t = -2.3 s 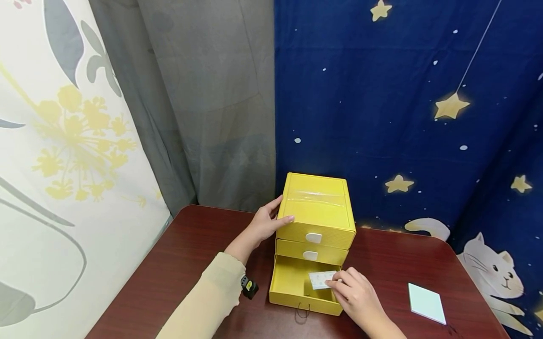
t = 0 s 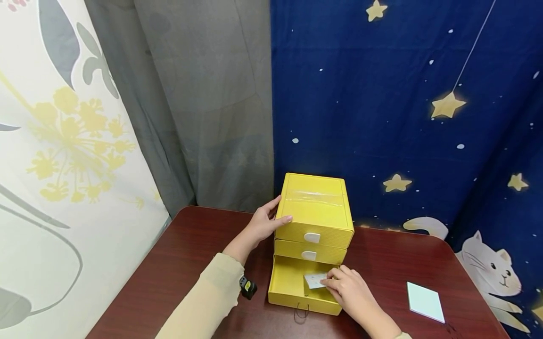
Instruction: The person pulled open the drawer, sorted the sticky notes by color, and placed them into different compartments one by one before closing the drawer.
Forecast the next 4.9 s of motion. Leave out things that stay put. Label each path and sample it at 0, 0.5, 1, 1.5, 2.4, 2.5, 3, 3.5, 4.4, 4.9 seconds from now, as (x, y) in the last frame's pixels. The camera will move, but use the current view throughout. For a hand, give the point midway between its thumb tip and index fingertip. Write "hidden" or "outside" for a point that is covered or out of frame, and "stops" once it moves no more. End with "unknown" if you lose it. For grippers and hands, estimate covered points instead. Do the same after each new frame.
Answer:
right hand: (319, 287) (319, 288) (320, 288) (323, 287) (363, 279) (367, 278) (382, 280) (396, 282) (418, 296) (420, 304)

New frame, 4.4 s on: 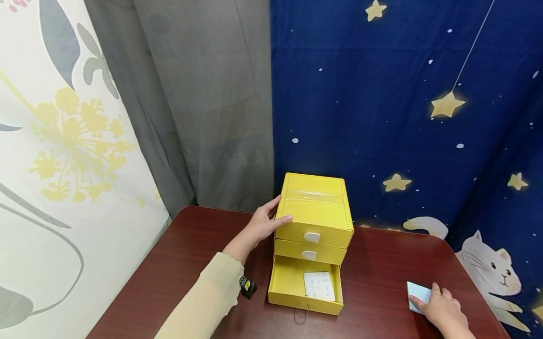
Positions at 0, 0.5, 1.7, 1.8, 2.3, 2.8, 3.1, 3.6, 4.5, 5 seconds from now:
light blue sticky note pad: (420, 297) (421, 295) (417, 289) (416, 288) (410, 287) (404, 284) (402, 281) (392, 276) (375, 271) (363, 272)
right hand: (418, 296) (420, 304) (419, 299) (417, 296) (413, 285) (410, 283) (407, 285) (394, 281) (382, 278) (370, 279)

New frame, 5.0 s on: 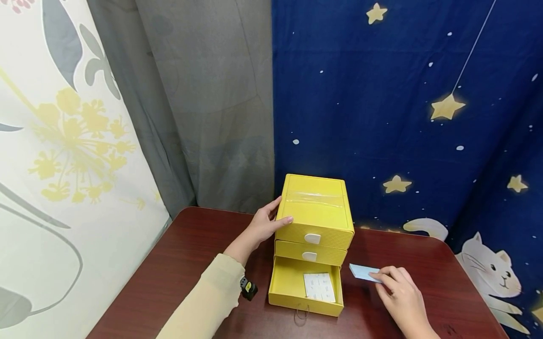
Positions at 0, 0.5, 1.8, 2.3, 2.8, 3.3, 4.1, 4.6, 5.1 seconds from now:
light blue sticky note pad: (366, 273) (355, 274) (321, 280) (313, 277) (309, 277) (301, 278) (295, 282) stops
right hand: (370, 280) (359, 282) (327, 285) (318, 282) (311, 282) (303, 282) (299, 282) (299, 284) (294, 290)

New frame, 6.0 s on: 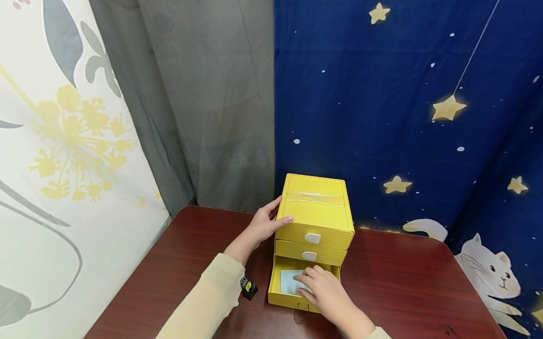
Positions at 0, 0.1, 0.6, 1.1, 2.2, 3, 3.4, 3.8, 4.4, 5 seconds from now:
yellow drawer with loop pull: (303, 301) (303, 301) (303, 301) (303, 301) (303, 293) (304, 284) (304, 281) (304, 281) (304, 274) (304, 270)
right hand: (290, 287) (291, 290) (300, 301) (301, 300) (301, 290) (303, 282) (302, 279) (303, 282) (305, 280) (306, 277)

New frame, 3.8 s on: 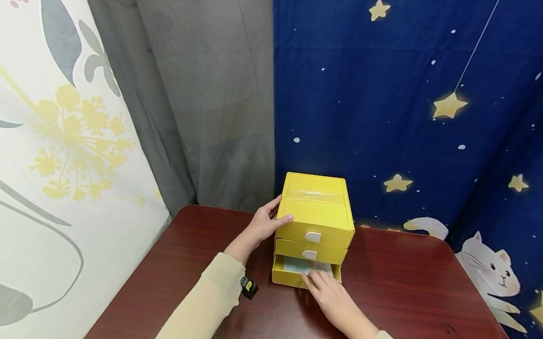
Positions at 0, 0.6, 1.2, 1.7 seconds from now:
yellow drawer with loop pull: (304, 280) (304, 273) (304, 269) (304, 265)

